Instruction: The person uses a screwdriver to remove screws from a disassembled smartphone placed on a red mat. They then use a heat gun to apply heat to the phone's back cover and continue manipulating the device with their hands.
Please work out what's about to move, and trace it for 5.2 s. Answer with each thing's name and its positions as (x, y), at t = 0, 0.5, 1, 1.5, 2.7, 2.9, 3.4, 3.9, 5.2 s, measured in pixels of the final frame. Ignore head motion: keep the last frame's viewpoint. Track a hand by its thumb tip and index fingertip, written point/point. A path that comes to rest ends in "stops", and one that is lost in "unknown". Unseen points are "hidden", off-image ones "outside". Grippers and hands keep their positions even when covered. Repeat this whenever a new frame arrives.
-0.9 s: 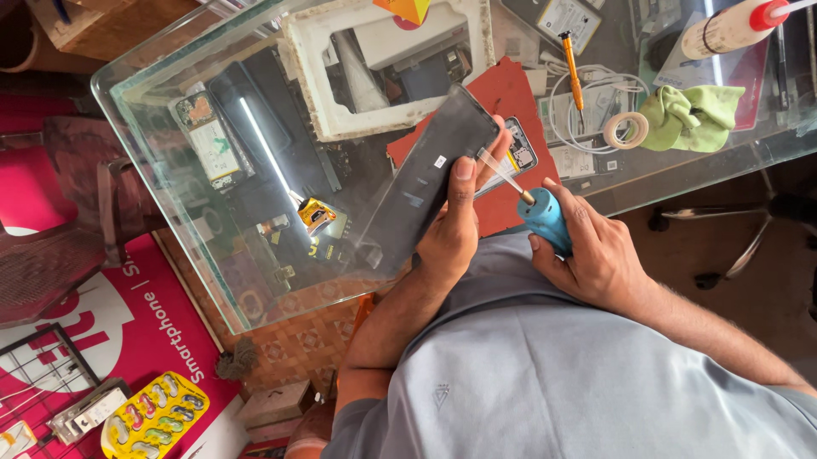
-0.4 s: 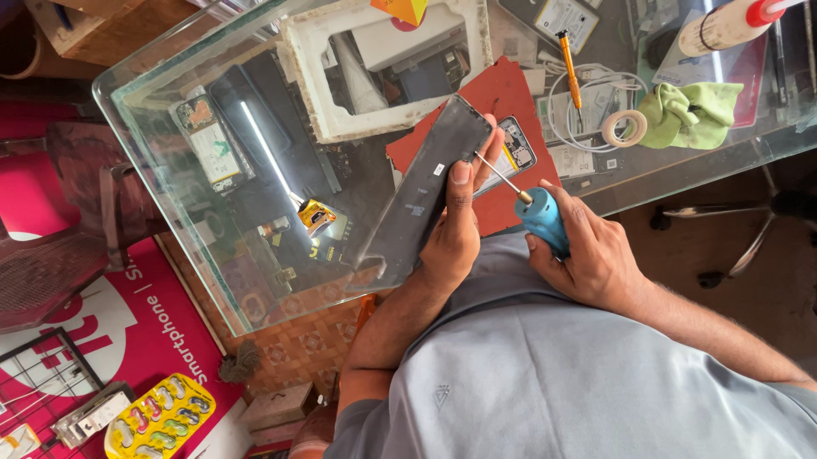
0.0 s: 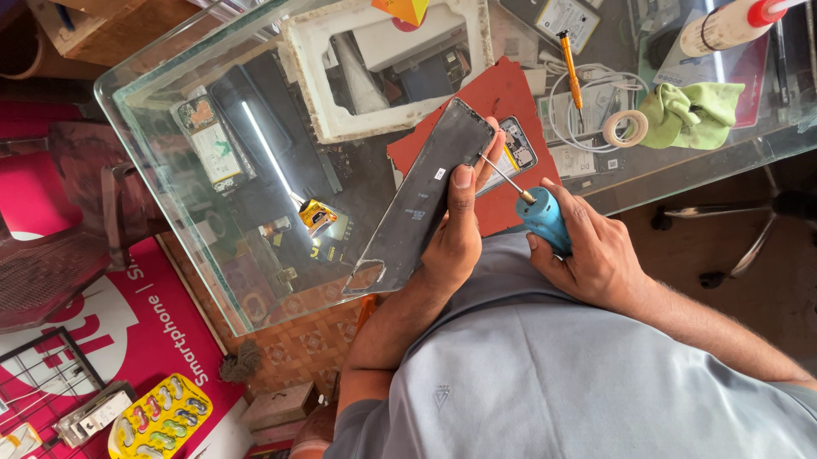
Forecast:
black phone back cover: (420, 196) (421, 192) (415, 167) (426, 165) (423, 161) (427, 156) (455, 144) (474, 143) (621, 139)
blue electric tool with metal shaft: (543, 218) (544, 214) (558, 206) (582, 199) (576, 195) (632, 118) (650, 60) (696, 69) (696, 69)
left hand: (466, 165)/(493, 127) (467, 164)/(490, 126) (464, 151)/(477, 121) (475, 148)/(474, 113) (474, 146)/(467, 119) (479, 148)/(471, 124) (505, 162)/(501, 149) (523, 174)/(519, 159) (522, 192)/(522, 186)
right hand: (532, 237)/(551, 177) (533, 235)/(551, 175) (542, 227)/(551, 174) (548, 224)/(566, 163) (554, 216)/(572, 159) (597, 141)/(636, 96) (632, 85)/(668, 49) (537, 190)/(550, 169) (598, 183)/(584, 184)

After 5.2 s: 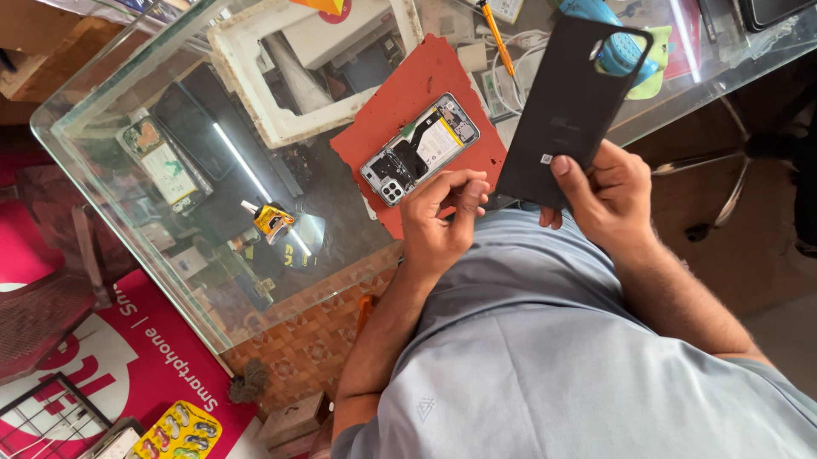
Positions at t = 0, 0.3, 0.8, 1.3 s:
black phone back cover: (572, 112) (577, 117) (592, 117) (548, 183)
right hand: (556, 160)/(544, 162) (550, 164)/(542, 168) (556, 166)/(550, 167) (526, 204)/(533, 191)

